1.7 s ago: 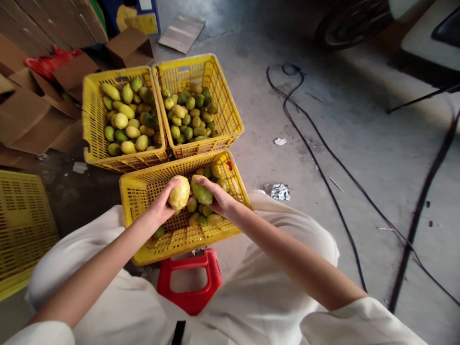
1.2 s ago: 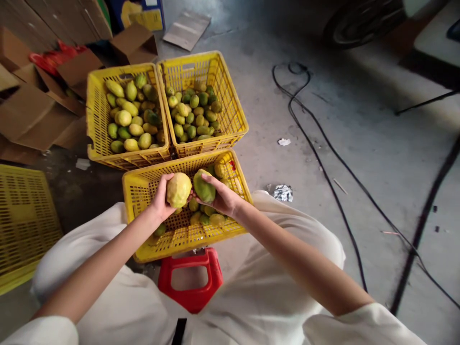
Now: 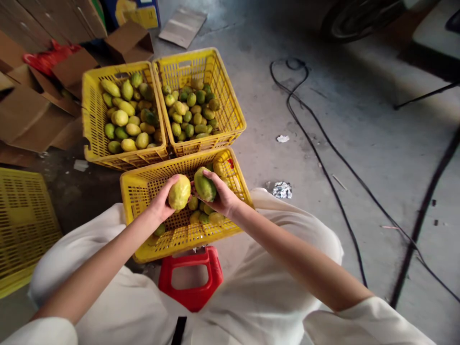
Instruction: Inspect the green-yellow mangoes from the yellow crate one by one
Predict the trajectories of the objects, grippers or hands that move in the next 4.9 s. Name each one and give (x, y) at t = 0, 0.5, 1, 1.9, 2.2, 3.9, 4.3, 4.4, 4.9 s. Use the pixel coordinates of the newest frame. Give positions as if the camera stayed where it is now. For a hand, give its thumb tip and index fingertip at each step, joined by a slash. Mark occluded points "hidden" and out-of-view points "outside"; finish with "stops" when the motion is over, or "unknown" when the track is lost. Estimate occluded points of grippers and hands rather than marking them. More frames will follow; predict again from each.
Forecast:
yellow mango: (179, 192) (179, 190) (182, 196) (181, 195) (179, 202) (131, 98) stops
dark green mango: (205, 185) (204, 186) (203, 192) (202, 194) (208, 161) hidden hidden hidden hidden
round light green mango: (160, 230) (160, 230) (160, 230) (160, 230) hidden hidden hidden (167, 221) (146, 190)
left hand: (182, 172)/(183, 176) (177, 175)/(183, 176) (186, 182)/(186, 182) (181, 180)/(184, 183) (178, 188)/(182, 192) (164, 237)/(167, 227) (170, 237)/(169, 225) (172, 225)/(171, 219) (157, 176)/(158, 174)
right hand: (197, 168)/(197, 176) (205, 171)/(195, 172) (192, 172)/(193, 179) (188, 179)/(194, 182) (216, 153)/(208, 157) (174, 210)/(171, 206) (173, 220)/(173, 208) (170, 214)/(172, 204) unknown

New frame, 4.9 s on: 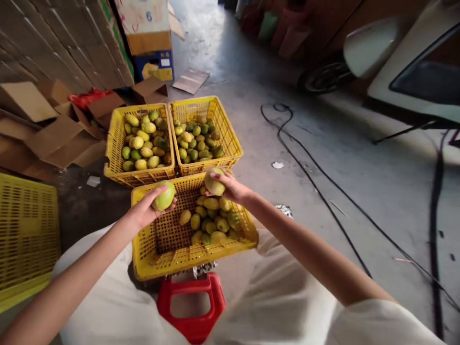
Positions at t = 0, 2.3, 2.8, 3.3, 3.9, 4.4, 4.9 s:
round light green mango: (163, 196) (185, 206) (186, 205) (185, 205) stops
left hand: (169, 189)/(169, 187) (188, 192)/(185, 193) (188, 195)/(183, 194) (186, 191)/(183, 192) (177, 192)/(180, 194) (182, 192)/(183, 195) (178, 191)/(181, 193)

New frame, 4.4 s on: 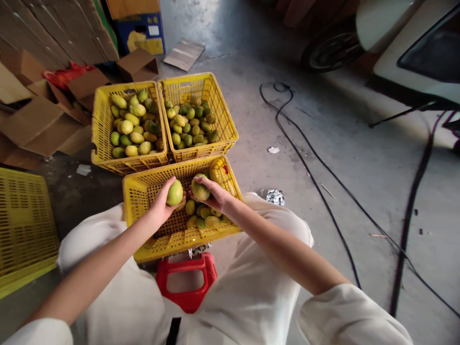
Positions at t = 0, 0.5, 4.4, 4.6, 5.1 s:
left hand: (174, 179)/(175, 182) (170, 178)/(173, 180) (183, 184)/(183, 183) stops

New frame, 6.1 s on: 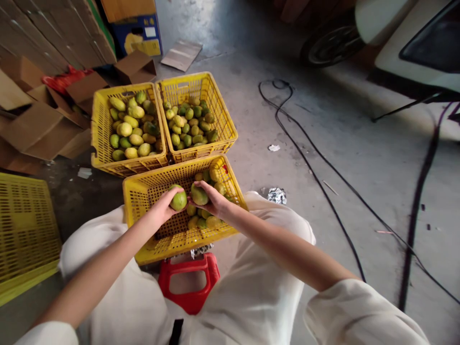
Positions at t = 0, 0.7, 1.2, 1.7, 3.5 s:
right hand: (190, 181)/(196, 184) (188, 182)/(189, 184) (184, 185)/(189, 184) (183, 191)/(193, 185) (184, 189)/(192, 184)

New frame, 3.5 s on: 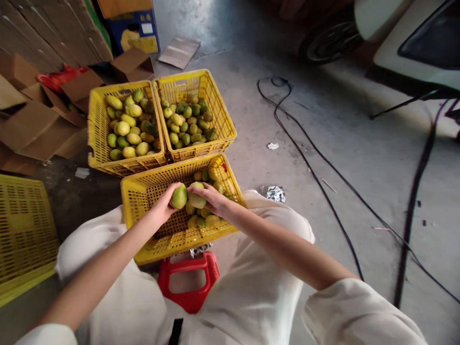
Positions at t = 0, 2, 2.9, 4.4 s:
right hand: (183, 188)/(191, 183) (184, 190)/(191, 189) (185, 185)/(192, 182) (198, 170)/(200, 175)

